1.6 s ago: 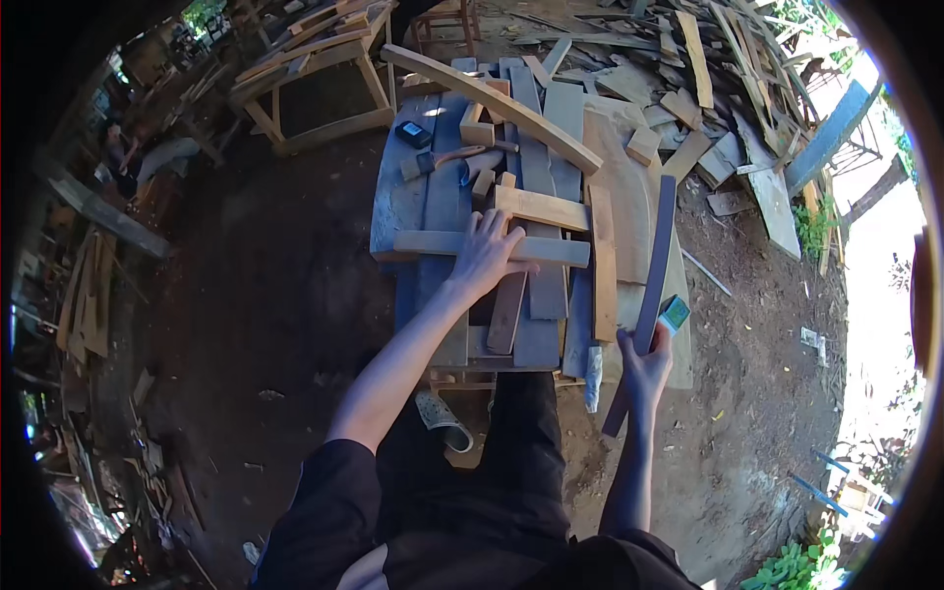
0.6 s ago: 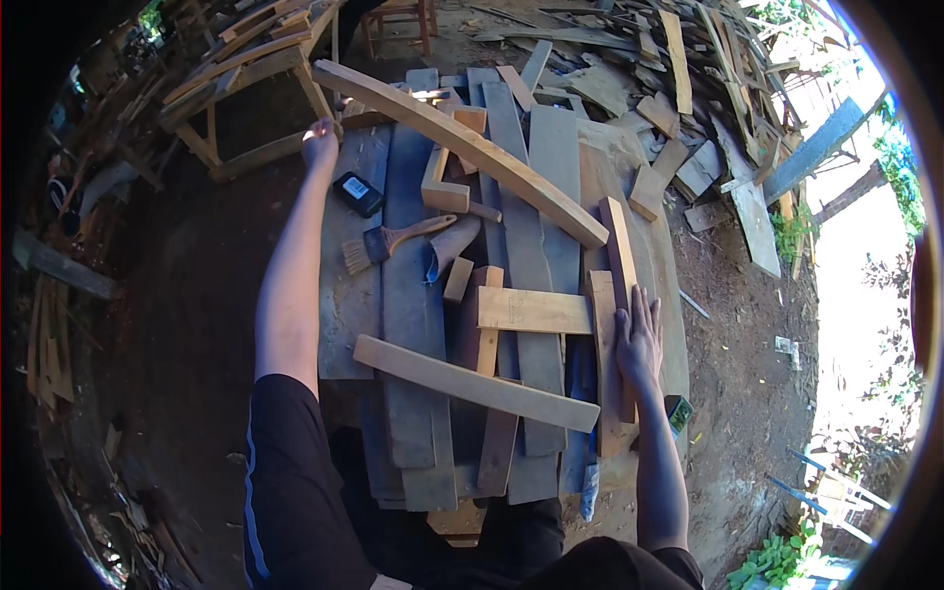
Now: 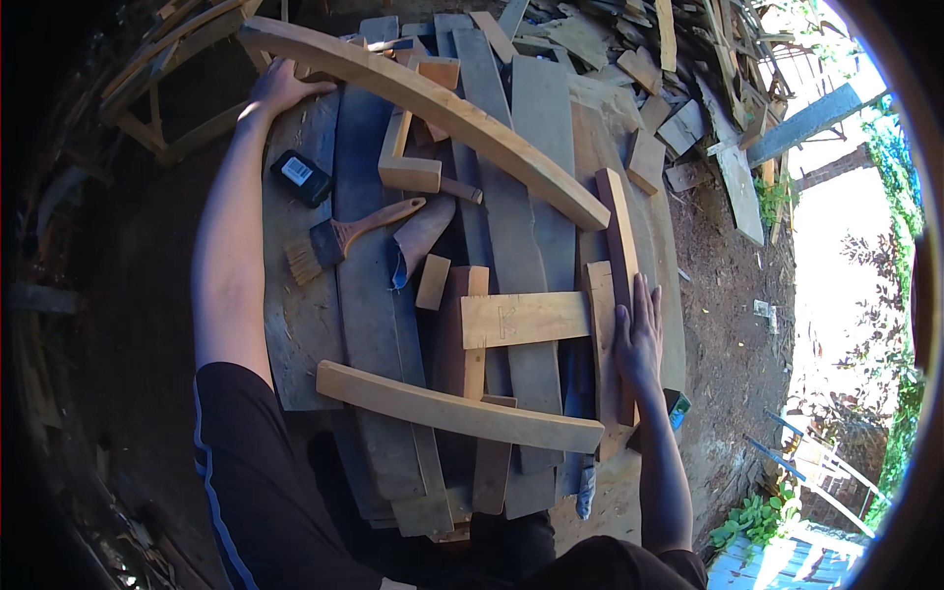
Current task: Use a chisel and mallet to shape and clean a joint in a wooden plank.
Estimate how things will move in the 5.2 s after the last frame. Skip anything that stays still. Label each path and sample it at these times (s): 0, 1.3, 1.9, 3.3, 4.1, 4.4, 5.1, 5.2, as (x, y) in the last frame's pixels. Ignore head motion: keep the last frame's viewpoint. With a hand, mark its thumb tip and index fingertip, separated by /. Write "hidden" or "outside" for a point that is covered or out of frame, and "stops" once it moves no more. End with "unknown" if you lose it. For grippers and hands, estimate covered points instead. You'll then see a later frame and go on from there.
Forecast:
stack of short wooden pieces: (313, 68) (187, 184) (407, 510) (429, 509) (431, 510) (464, 508) (476, 481) (475, 482)
dark brown wooden plank: (494, 457) (494, 457) (494, 457) (496, 501) outside stops
left hand: (332, 87)/(304, 49) (199, 203)/(151, 205) (431, 527)/(382, 535) (458, 543)/(406, 530) (445, 540)/(408, 522) (451, 541)/(431, 526) (413, 548)/(395, 538) (409, 553)/(390, 545)
right hand: (622, 309)/(640, 278) (606, 277)/(629, 252) (625, 391)/(628, 364) (506, 458)/(505, 438) (434, 552)/(465, 517) (448, 544)/(491, 514) (462, 513)/(501, 480) (465, 515)/(504, 482)

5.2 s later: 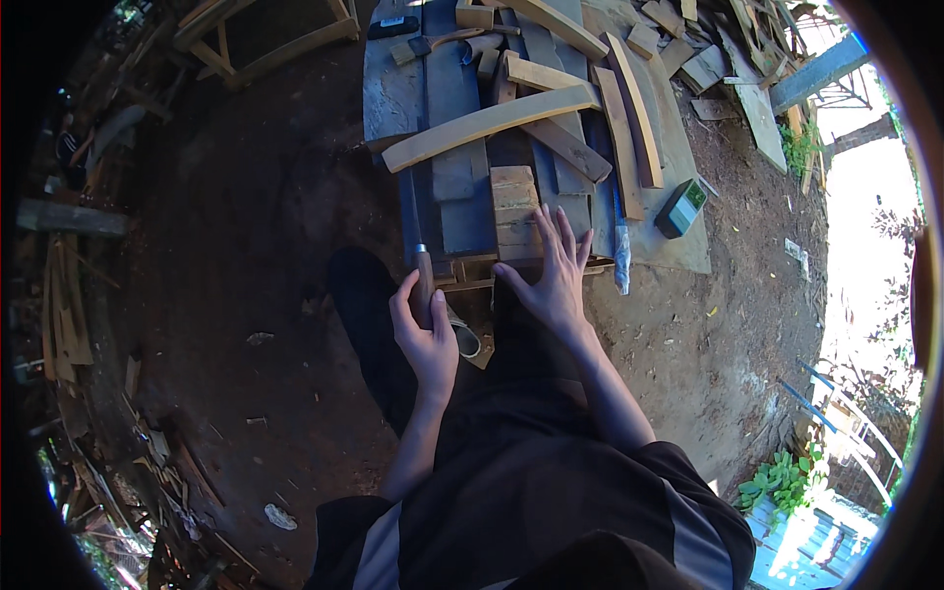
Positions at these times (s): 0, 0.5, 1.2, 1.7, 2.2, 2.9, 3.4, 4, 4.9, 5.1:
stack of short wooden pieces: (515, 215) (516, 219) (521, 214) (522, 218) (523, 222) (524, 214) (514, 285) (528, 286) (536, 283) (536, 284)
wooden-handled chisel: (422, 251) (530, 286) (562, 101) (561, 107) (531, 98) (559, 103) (615, 147) (659, 276) (656, 307) (658, 310)
left hand: (439, 295)/(422, 276) (557, 362)/(543, 321) (533, 265)/(532, 234) unknown
right hand: (503, 268)/(541, 211) (532, 263)/(544, 244) (549, 52)/(575, 70) (549, 56)/(583, 72) (506, 70)/(547, 76) (536, 65)/(575, 74) (620, 106)/(634, 114) (702, 266)/(706, 255) (691, 295)/(703, 289) (696, 299)/(706, 291)

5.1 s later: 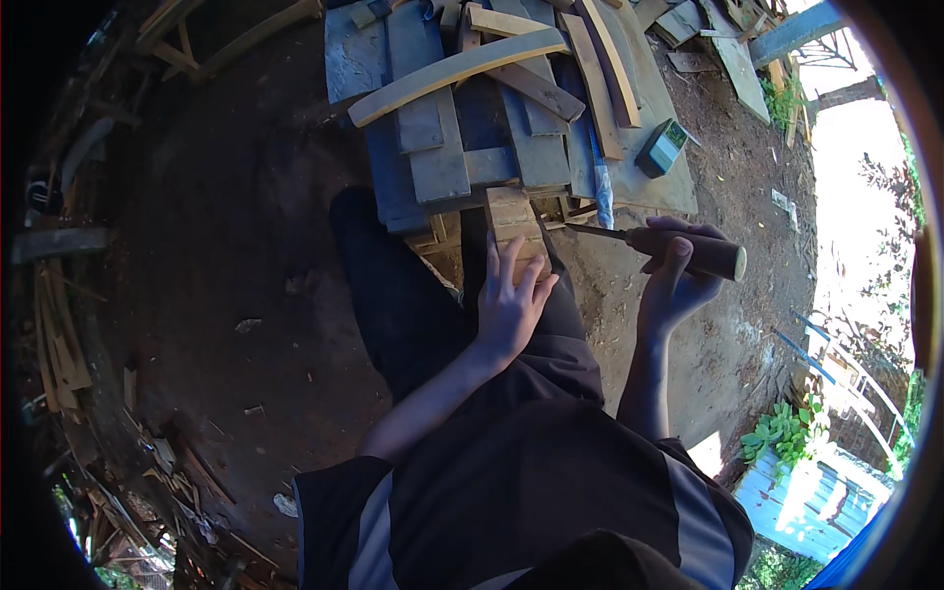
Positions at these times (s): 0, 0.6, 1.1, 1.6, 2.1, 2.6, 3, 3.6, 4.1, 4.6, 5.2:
curved wooden stick (mallet): (615, 53) (615, 53) (615, 53) (615, 53) (615, 53) (615, 53) (615, 53) (615, 53) (610, 49) (700, 78) (720, 346)
wooden-handled chisel: (643, 239) (632, 248) (584, 244) (565, 269) (557, 249) (551, 273) (559, 276) (546, 246) (555, 246) (561, 252) (554, 248)
left hand: (553, 280)/(539, 258) (546, 271)/(524, 249) (536, 282)/(507, 236) (533, 282)/(484, 225) (536, 284)/(486, 224) (526, 285)/(485, 225) (575, 334)/(540, 236) (634, 314)/(641, 301) (650, 300)/(654, 288) (639, 310)/(640, 297) (632, 293)/(639, 285)
right hand: (683, 231)/(693, 224) (672, 256)/(685, 235) (595, 279)/(641, 253) (565, 309)/(614, 289) (556, 286)/(607, 274) (544, 326)/(588, 312) (548, 317)/(575, 300) (579, 205)/(586, 174) (602, 75)/(630, 81) (663, 158)/(690, 152) (641, 368)/(676, 363)

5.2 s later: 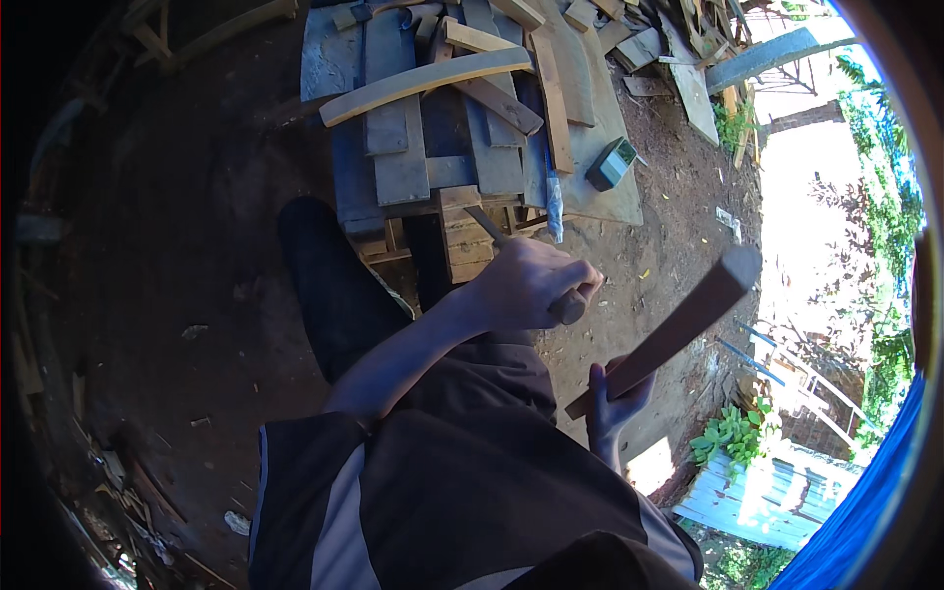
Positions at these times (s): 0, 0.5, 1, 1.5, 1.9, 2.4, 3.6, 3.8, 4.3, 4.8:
curved wooden stick (mallet): (671, 333) (640, 455) (651, 452) (663, 448) (674, 406) (671, 371) (651, 411) (669, 419) (673, 398) (647, 353)
wooden-handled chisel: (510, 248) (515, 251) (515, 246) (515, 237) (507, 234) (511, 241) (528, 247) (528, 242) (530, 246) (527, 264)
left hand: (584, 290)/(591, 282) (590, 300)/(588, 288) (584, 295)/(585, 285) (592, 287)/(585, 275) (601, 271)/(583, 264) (602, 280)/(586, 278) (610, 291)/(603, 287) (609, 289)/(603, 284) (606, 290)/(601, 283) (600, 318)/(592, 307)
right hand: (592, 365)/(626, 360) (606, 382)/(618, 394) (593, 381)/(620, 372) (601, 370)/(626, 365) (648, 352)/(673, 360) (615, 338)/(635, 349) (614, 363)/(626, 362) (618, 361)/(630, 369) (601, 348)/(618, 355) (605, 359)/(626, 356)

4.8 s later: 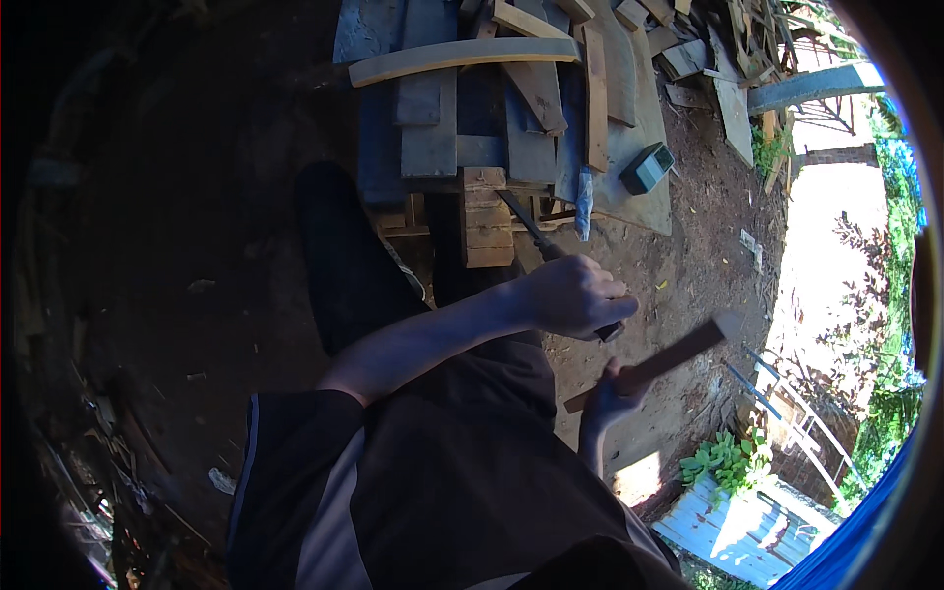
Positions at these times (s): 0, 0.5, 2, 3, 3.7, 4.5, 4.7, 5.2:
curved wooden stick (mallet): (661, 363) (631, 330) (635, 298) (672, 305) (689, 377) (623, 313) (698, 371) (709, 381)
wooden-handled chisel: (550, 252) (549, 250) (502, 252) (509, 246) (521, 242) (509, 231) (510, 231) (498, 251)
left hand: (618, 319)/(612, 307) (611, 319)/(606, 307) (569, 311)/(551, 317) (573, 306)/(553, 314) (603, 300)/(591, 289) (596, 288)/(576, 284) (601, 281)/(573, 277) (566, 285)/(535, 288)
right hand: (614, 362)/(636, 362) (593, 354)/(605, 360) (588, 313)/(612, 320) (616, 307)/(640, 314) (621, 358)/(644, 361) (593, 344)/(608, 350) (649, 339)/(657, 346) (647, 336)/(660, 352)

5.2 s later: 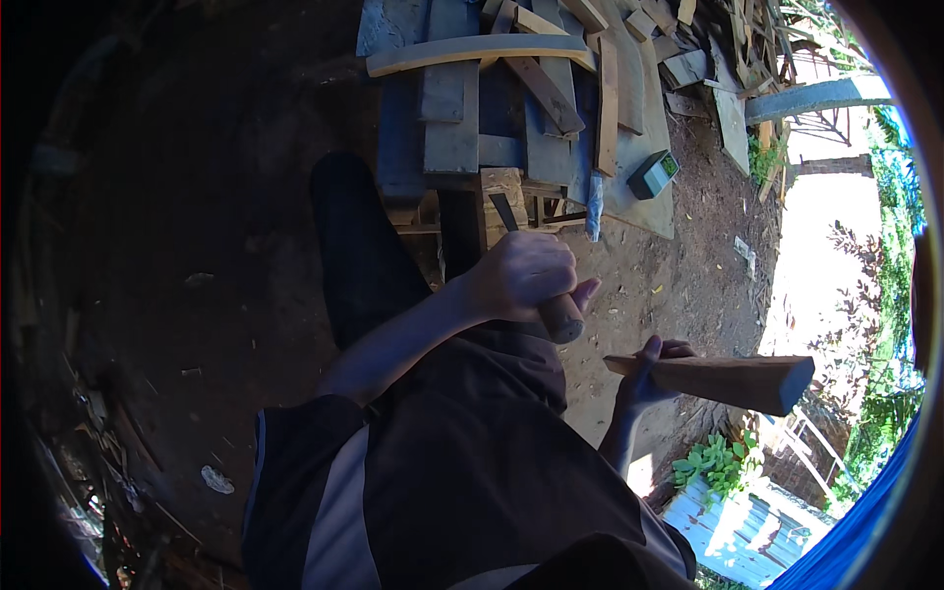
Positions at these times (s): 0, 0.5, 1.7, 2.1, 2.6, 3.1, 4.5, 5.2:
curved wooden stick (mallet): (711, 379) (704, 373) (600, 324) (684, 452) (692, 430) (682, 459) (652, 276) (702, 318)
wooden-handled chisel: (524, 251) (512, 247) (505, 228) (521, 245) (519, 248) (509, 243) (548, 230) (567, 240)
left hand: (585, 285)/(559, 287) (572, 277)/(545, 280) (575, 265)/(550, 267) (576, 274)/(548, 277) (570, 281)/(551, 282) (565, 264)/(538, 269) (596, 328)/(579, 266) (630, 270)/(607, 263)
right hand: (652, 337)/(664, 353) (635, 335)/(651, 351) (609, 353)/(632, 349) (617, 359)/(644, 363) (620, 365)/(645, 374) (647, 374)/(671, 383) (602, 301)/(621, 310) (622, 305)/(635, 319)

